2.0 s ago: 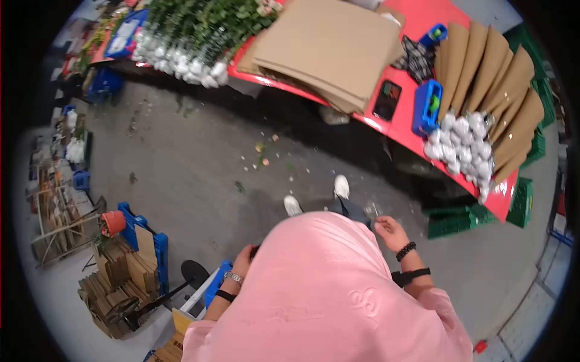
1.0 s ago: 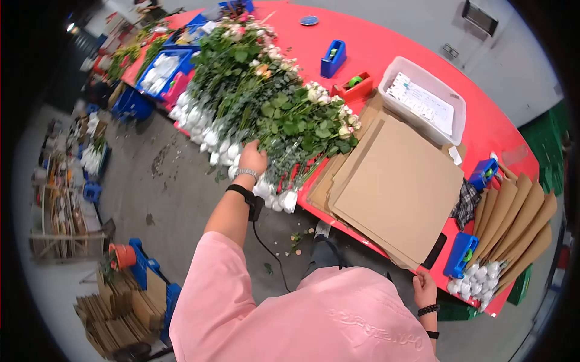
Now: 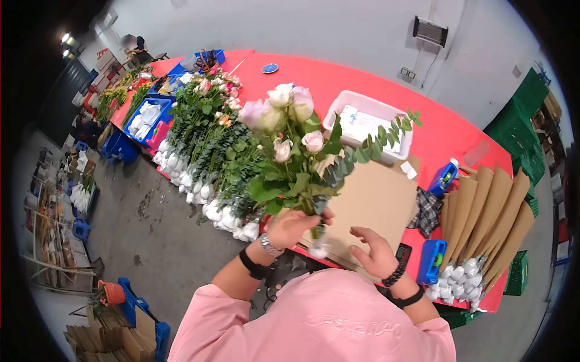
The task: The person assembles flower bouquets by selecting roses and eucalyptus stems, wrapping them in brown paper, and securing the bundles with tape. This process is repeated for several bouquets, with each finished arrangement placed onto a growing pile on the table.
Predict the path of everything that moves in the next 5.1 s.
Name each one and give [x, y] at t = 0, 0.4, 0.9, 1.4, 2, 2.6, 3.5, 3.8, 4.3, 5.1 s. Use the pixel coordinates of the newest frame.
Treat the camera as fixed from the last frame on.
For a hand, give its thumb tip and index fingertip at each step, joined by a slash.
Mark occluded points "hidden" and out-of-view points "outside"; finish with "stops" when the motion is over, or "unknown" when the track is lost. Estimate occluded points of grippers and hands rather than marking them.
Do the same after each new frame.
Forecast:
rose and eucalyptus bouquet: [295, 163] [358, 214] [380, 225] [372, 204] [346, 225] [354, 218] [342, 244] [337, 245] [356, 254] [383, 265]
brown paper sheet: [372, 204] [372, 204] [372, 204] [372, 204] [347, 218] [335, 213] [322, 235] [318, 236] [328, 245] [346, 252]
left hand: [318, 219]/[328, 215] [394, 259]/[399, 247] [366, 264]/[367, 257] [342, 256]/[349, 245] [336, 229]/[333, 230] [359, 222]/[362, 213] [343, 252]/[345, 241] [342, 255]/[344, 244] [357, 266]/[354, 256] [389, 277]/[385, 266]
right hand: [353, 249]/[355, 230] [388, 263]/[387, 250] [399, 257]/[400, 252] [396, 243]/[399, 234] [383, 248]/[384, 241] [367, 233]/[379, 223] [360, 267]/[367, 258] [361, 268]/[366, 260] [374, 269]/[384, 264] [449, 268]/[447, 271]

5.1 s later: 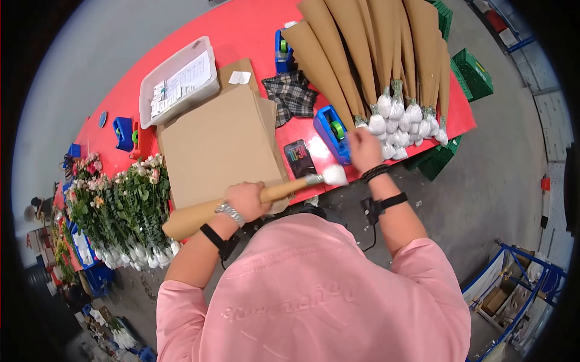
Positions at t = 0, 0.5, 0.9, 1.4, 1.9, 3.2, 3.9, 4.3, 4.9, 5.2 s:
rose and eucalyptus bouquet: [256, 199] [271, 180] [279, 172] [283, 183] [279, 191] hidden hidden hidden hidden hidden
brown paper sheet: [231, 208] [250, 192] [265, 182] [270, 204] [243, 204] hidden hidden hidden hidden hidden
rose and eucalyptus bouquet: hidden hidden hidden hidden hidden [133, 227] [121, 216] [113, 224] [161, 207] [217, 224]
left hand: [271, 204]/[262, 196] [274, 191]/[260, 185] [285, 186]/[271, 180] [279, 168]/[292, 190] [297, 182]/[285, 178] [124, 319]/[128, 319] [138, 229]/[133, 228] [131, 241]/[127, 240] [186, 244]/[188, 228] [231, 232]/[238, 220]
right hand: [348, 134]/[351, 136] [356, 145]/[361, 141] [326, 174]/[332, 180] [287, 179]/[290, 166] [317, 194]/[311, 170] [417, 48]/[425, 35] [203, 170]/[200, 156] [196, 222]/[194, 211] [186, 244]/[179, 229] [239, 209]/[224, 204]

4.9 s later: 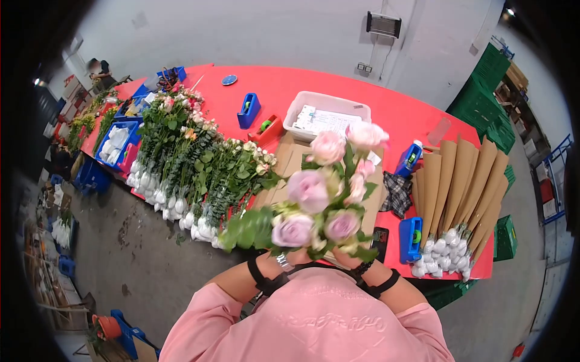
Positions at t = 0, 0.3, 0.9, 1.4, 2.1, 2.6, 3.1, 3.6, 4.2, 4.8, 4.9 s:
rose and eucalyptus bouquet: [322, 204] [340, 247] [365, 267] [347, 279] [318, 242] [326, 263] [332, 275] [332, 279] [334, 270] [334, 219] [325, 193]
left hand: [319, 244]/[325, 234] [340, 259]/[347, 254] [368, 248]/[372, 240] [355, 253]/[365, 236] [319, 232]/[327, 225] [327, 252]/[338, 232] [351, 227]/[341, 226] [347, 237]/[340, 238] [272, 245]/[279, 218] [316, 241]/[324, 224] [319, 234]/[323, 219]
right hand: [323, 244]/[321, 230] [369, 247]/[367, 237] [380, 248]/[369, 240] [353, 240]/[353, 224] [376, 228]/[374, 218] [355, 253]/[350, 246] [350, 257]/[344, 251] [349, 258]/[343, 250] [352, 238]/[348, 230] [368, 190]/[361, 177] [361, 208]/[358, 195]

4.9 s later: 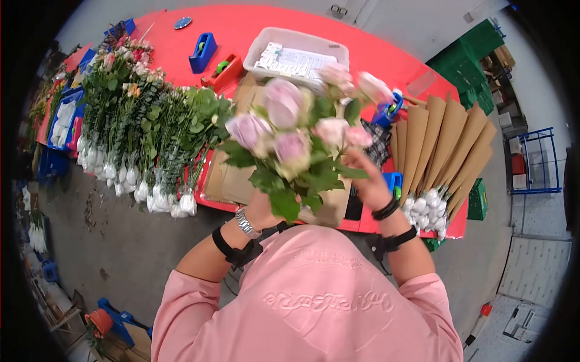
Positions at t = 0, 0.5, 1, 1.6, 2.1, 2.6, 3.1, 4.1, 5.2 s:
rose and eucalyptus bouquet: [299, 149] [311, 130] [287, 173] [298, 174] [297, 173] [290, 184] [294, 198] [366, 229] [383, 238]
brown paper sheet: [295, 167] [295, 167] [287, 148] [299, 173] [280, 168] [266, 179] [268, 196] [366, 225] [385, 253]
left hand: [295, 202]/[298, 182] [302, 212]/[307, 185] [297, 207]/[289, 205] [293, 171]/[291, 170] [306, 178]/[303, 165] [301, 188]/[302, 179] [302, 212]/[301, 203] [367, 241]/[362, 230] [375, 247]/[369, 233]
right hand: [347, 171]/[341, 153] [344, 185]/[341, 173] [335, 189]/[328, 180] [350, 174]/[347, 164] [313, 184]/[320, 166] [314, 201]/[317, 186] [319, 209]/[327, 197] [370, 242]/[374, 232] [383, 225]/[382, 230]

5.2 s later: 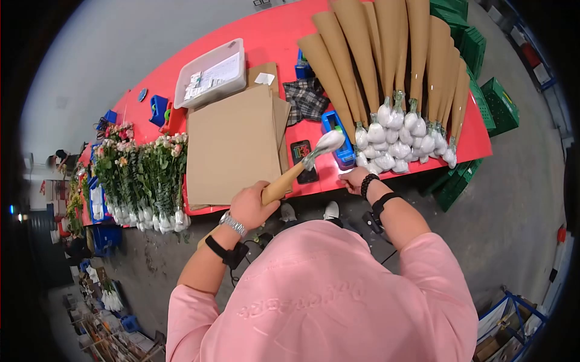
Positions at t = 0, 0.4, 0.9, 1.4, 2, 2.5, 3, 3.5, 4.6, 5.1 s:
rose and eucalyptus bouquet: [276, 190] [269, 200] [266, 236] [365, 176] [471, 118] [467, 117] hidden hidden hidden hidden
brown paper sheet: [256, 205] [256, 226] [252, 255] [351, 162] [474, 106] [469, 107] hidden hidden hidden hidden
rose and eucalyptus bouquet: hidden hidden hidden hidden hidden hidden [156, 176] [144, 172] [260, 160] [214, 166]
brown paper sheet: [234, 147] [234, 147] [234, 147] [234, 147] [234, 147] [234, 147] [234, 147] [234, 147] [234, 147] [217, 149]
left hand: [276, 203]/[267, 189] [278, 208]/[274, 203] [261, 217]/[275, 234] [380, 206]/[382, 194] [296, 212]/[291, 208] [217, 254]/[215, 258] [160, 198]/[160, 198] [149, 190]/[146, 190] [251, 194]/[249, 178] [225, 204]/[224, 198]
right hand: [340, 174]/[342, 181] [279, 198]/[290, 200] [282, 249]/[287, 242] [393, 215]/[398, 200] [466, 134]/[467, 136] [464, 136]/[472, 138] [453, 166]/[463, 168] [317, 156]/[325, 145] [248, 169]/[247, 155] [240, 167]/[242, 160]

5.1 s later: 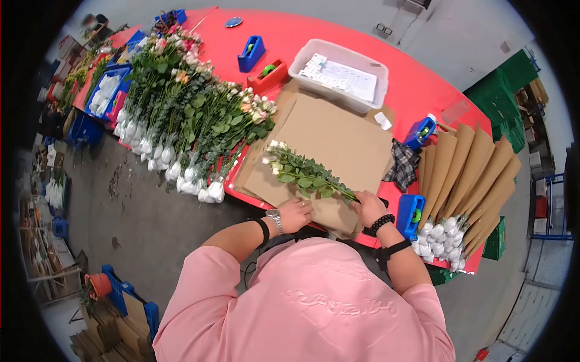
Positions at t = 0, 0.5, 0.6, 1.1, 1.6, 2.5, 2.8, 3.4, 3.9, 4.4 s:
rose and eucalyptus bouquet: [315, 176] [309, 187] [308, 188] [306, 195] [292, 200] stops
brown paper sheet: [322, 158] [315, 192] [317, 192] [317, 197] [311, 165] stops
left hand: [306, 221]/[308, 216] [315, 183]/[312, 184] [315, 181]/[311, 183] [305, 202]/[308, 188] [294, 225]/[298, 216] [263, 207]/[259, 206] [264, 203]/[259, 202] [264, 202]/[260, 203] [267, 200]/[259, 200] [265, 199]/[261, 198]
right hand: [354, 204]/[356, 197] [364, 201]/[366, 189] [348, 207]/[351, 192] [331, 211]/[340, 191] [279, 189]/[280, 187] [272, 200]/[271, 196] stops

